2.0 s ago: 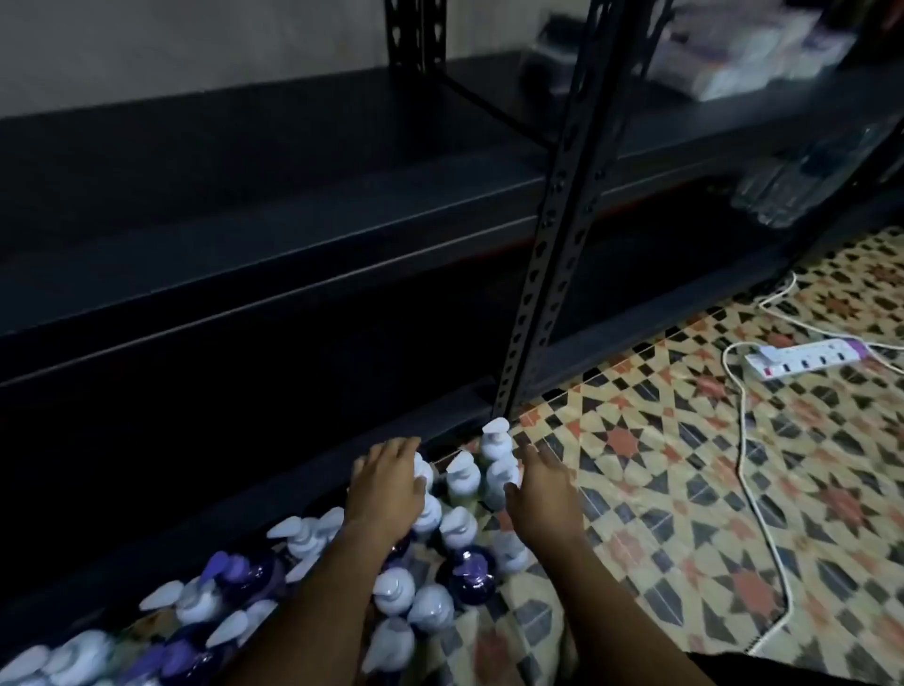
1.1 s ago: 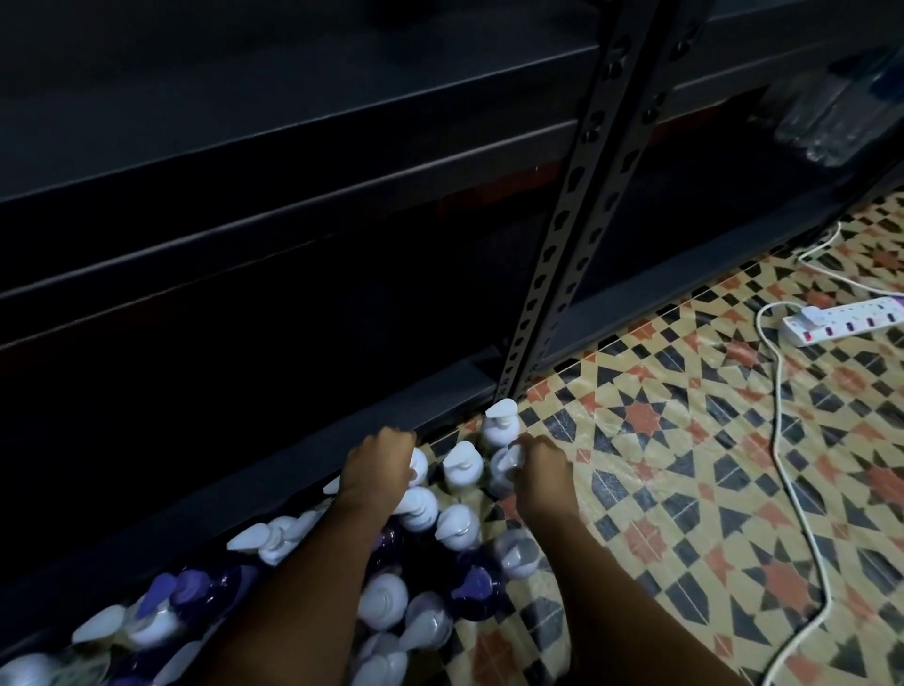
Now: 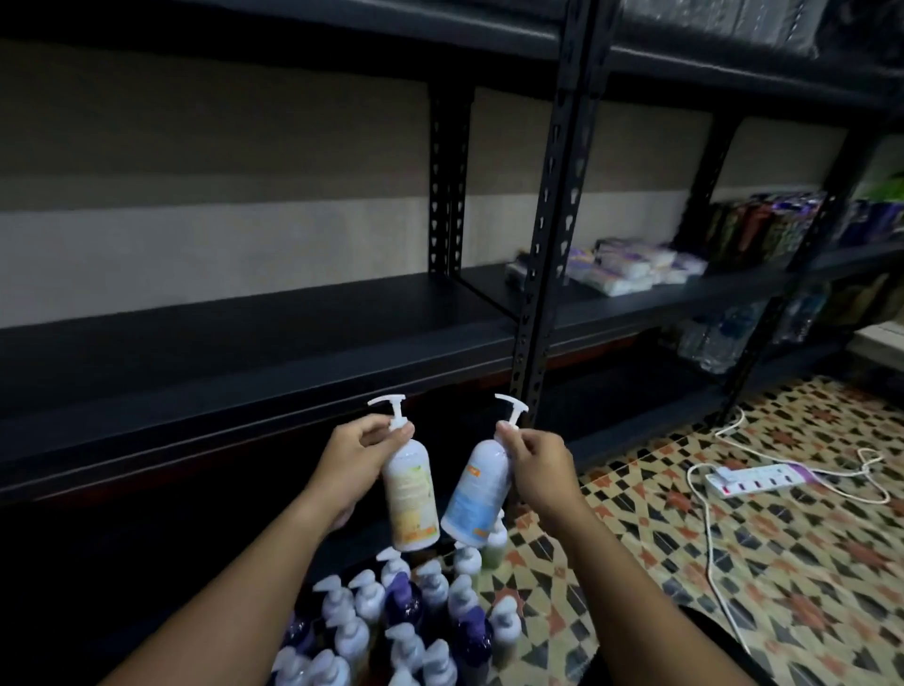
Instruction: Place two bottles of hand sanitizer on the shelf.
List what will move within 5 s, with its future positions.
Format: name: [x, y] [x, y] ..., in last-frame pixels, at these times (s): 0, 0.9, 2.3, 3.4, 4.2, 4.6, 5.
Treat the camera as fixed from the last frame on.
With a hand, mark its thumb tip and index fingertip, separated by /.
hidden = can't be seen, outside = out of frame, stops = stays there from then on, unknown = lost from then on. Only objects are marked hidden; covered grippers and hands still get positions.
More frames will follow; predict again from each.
yellow-label pump bottle: [410, 488] [384, 500] [391, 451] [368, 292] [352, 277] [350, 267] [347, 266]
blue-label pump bottle: [480, 487] [473, 507] [463, 459] [431, 308] [423, 275] [421, 260] [419, 251]
left hand: [409, 430]/[411, 432] [419, 491]/[378, 445] [433, 460]/[393, 390] [400, 315]/[360, 257] [377, 291]/[342, 248] [374, 279]/[341, 239] [370, 277]/[336, 239]
right hand: [500, 423]/[518, 466] [434, 503]/[475, 451] [426, 467]/[462, 419] [409, 321]/[432, 277] [402, 301]/[433, 282] [401, 283]/[429, 266] [401, 277]/[430, 262]

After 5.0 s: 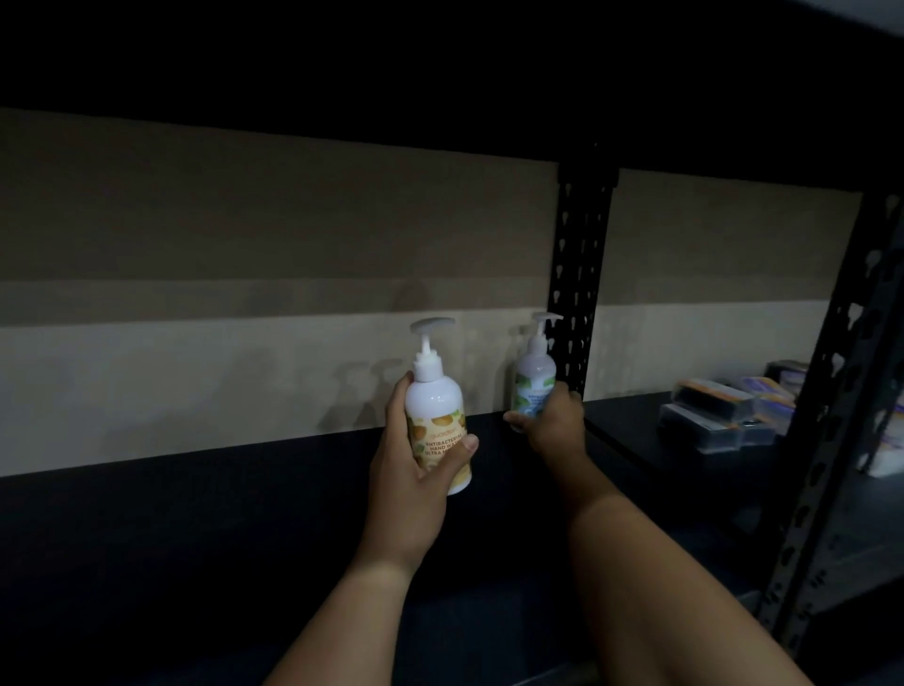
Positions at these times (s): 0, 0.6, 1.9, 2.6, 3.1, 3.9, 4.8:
yellow-label pump bottle: [436, 424] [435, 424] [441, 424] [411, 453] [404, 435] [391, 395] [389, 394]
left hand: [471, 441]/[421, 375] [468, 441]/[418, 374] [472, 445]/[423, 373] [441, 482]/[393, 408] [434, 466]/[385, 394] [420, 425]/[378, 405] [415, 456]/[370, 429]
right hand: [504, 419]/[546, 396] [512, 413]/[551, 393] [517, 430]/[549, 394] [466, 507]/[480, 466] [455, 499]/[458, 461] [443, 480]/[453, 444] [437, 482]/[461, 461]

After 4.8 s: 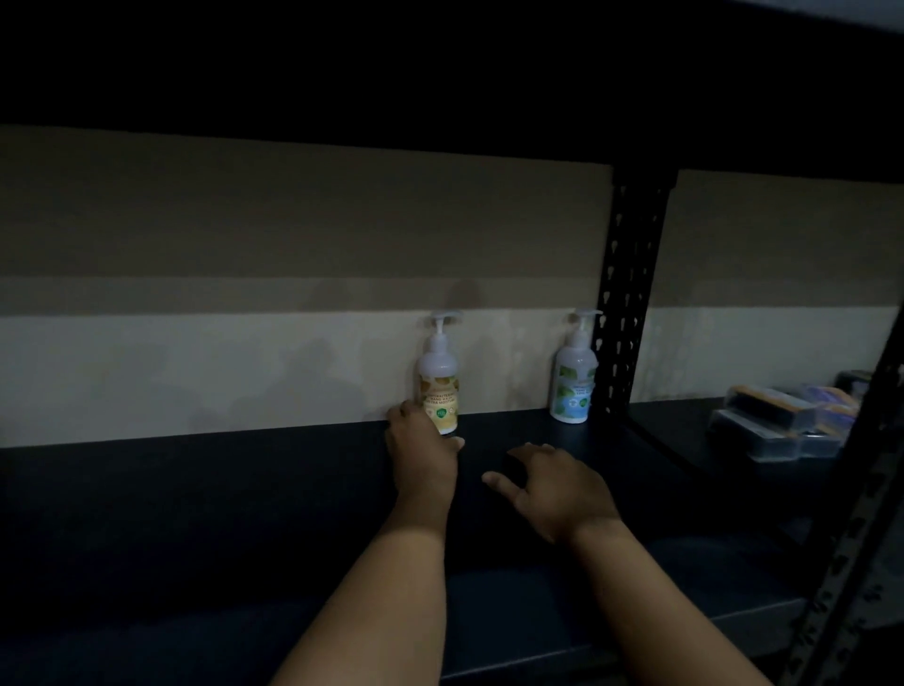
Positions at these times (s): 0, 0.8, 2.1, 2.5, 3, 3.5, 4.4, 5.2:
left hand: [464, 445]/[423, 418] outside outside outside outside outside outside outside
right hand: [486, 470]/[508, 453] outside outside outside outside outside outside outside

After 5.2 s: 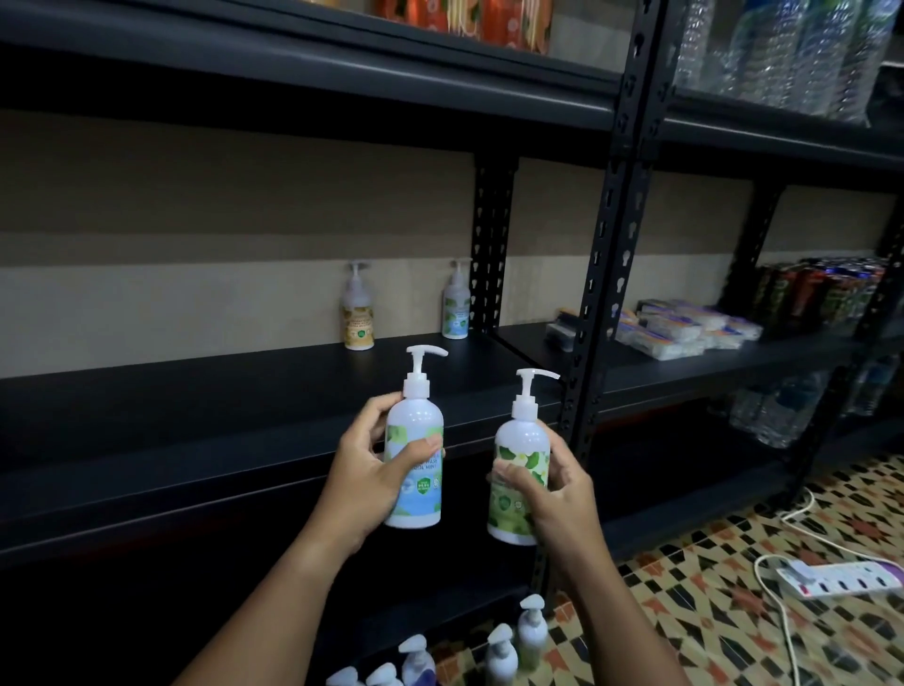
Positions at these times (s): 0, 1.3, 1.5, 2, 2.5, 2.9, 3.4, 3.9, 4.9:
blue-label pump bottle: [414, 455] [421, 367] [427, 364] [429, 357] [430, 321] [429, 309] stops
green-label pump bottle: [520, 474] [492, 364] [489, 357] [489, 349] [493, 340] [490, 340] [489, 340] [489, 342] [316, 383]
left hand: [442, 443]/[420, 403] [451, 376]/[423, 320] [456, 379]/[427, 321] [443, 384]/[423, 328] [440, 344]/[420, 322] [442, 330]/[419, 309] [444, 329]/[419, 307] [438, 343]/[414, 317] [262, 428]/[268, 406]
right hand: [497, 467]/[517, 424] [472, 357]/[487, 337] [469, 350]/[483, 332] [469, 342]/[485, 327] [475, 333]/[488, 322] [471, 333]/[483, 320] [469, 333]/[482, 322] [472, 337]/[484, 323] [287, 400]/[321, 362]

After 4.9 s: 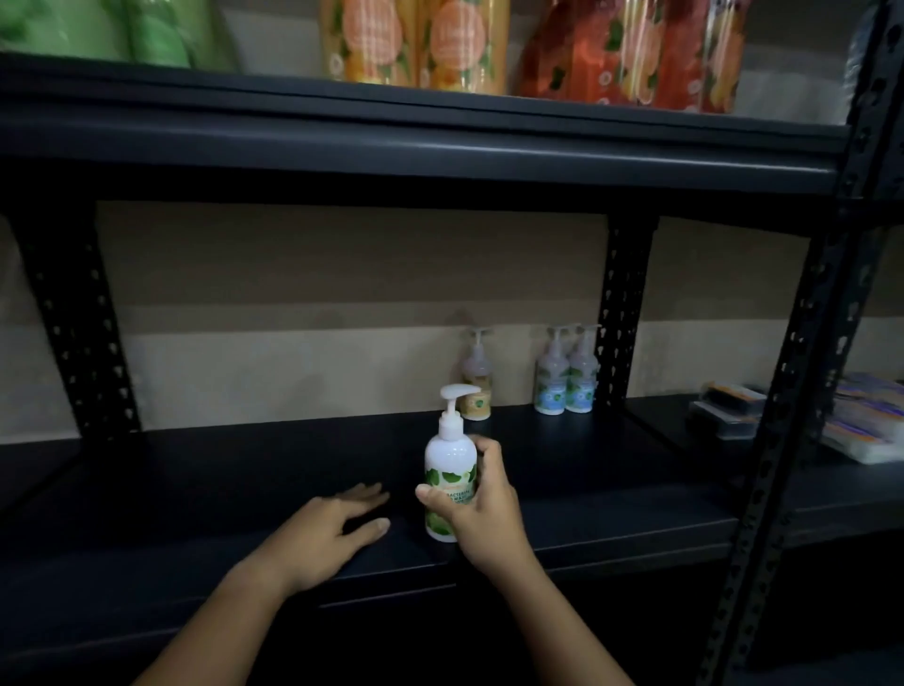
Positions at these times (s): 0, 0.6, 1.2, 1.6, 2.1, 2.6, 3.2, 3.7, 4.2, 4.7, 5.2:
green-label pump bottle: [451, 478] [404, 424] [372, 391] stops
left hand: [391, 521]/[391, 488] [381, 483]/[364, 455] [376, 455]/[358, 433] [376, 456]/[360, 432] [365, 456]/[353, 433] [362, 455]/[349, 430] [362, 455]/[349, 432] [363, 457]/[349, 435] [384, 488]/[382, 492] outside/[623, 655] outside
right hand: [420, 495]/[454, 451] [375, 459]/[412, 424] [348, 431]/[383, 399] [348, 423]/[382, 402] [360, 428]/[384, 400] [355, 432]/[379, 403] [356, 426]/[376, 405] [360, 435]/[381, 413] [440, 491]/[458, 474] outside outside

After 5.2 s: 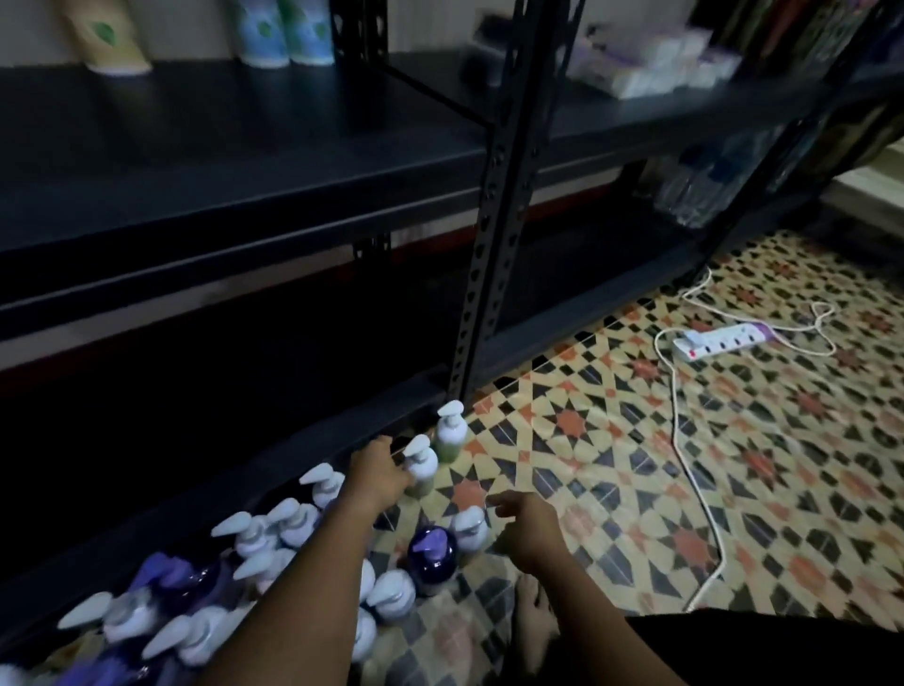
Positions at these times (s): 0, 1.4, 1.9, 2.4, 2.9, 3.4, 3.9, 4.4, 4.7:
green-label pump bottle: [420, 468] [412, 380] [313, 278] [267, 263] [212, 213] [191, 217] [69, 148] outside outside
yellow-label pump bottle: [472, 530] [504, 396] [457, 266] [429, 257] [431, 239] [429, 226] [350, 202] outside outside
left hand: [411, 476]/[401, 458] [433, 357]/[427, 316] [289, 190]/[294, 132] [361, 252]/[230, 170] [297, 183]/[263, 137] [222, 163]/[251, 132] [166, 127]/[128, 86] unknown
right hand: [498, 544]/[492, 504] [488, 376]/[510, 317] [461, 180]/[458, 157] [328, 236]/[446, 181] [338, 209]/[421, 163] [388, 198]/[443, 154] [273, 235]/[363, 108] outside outside

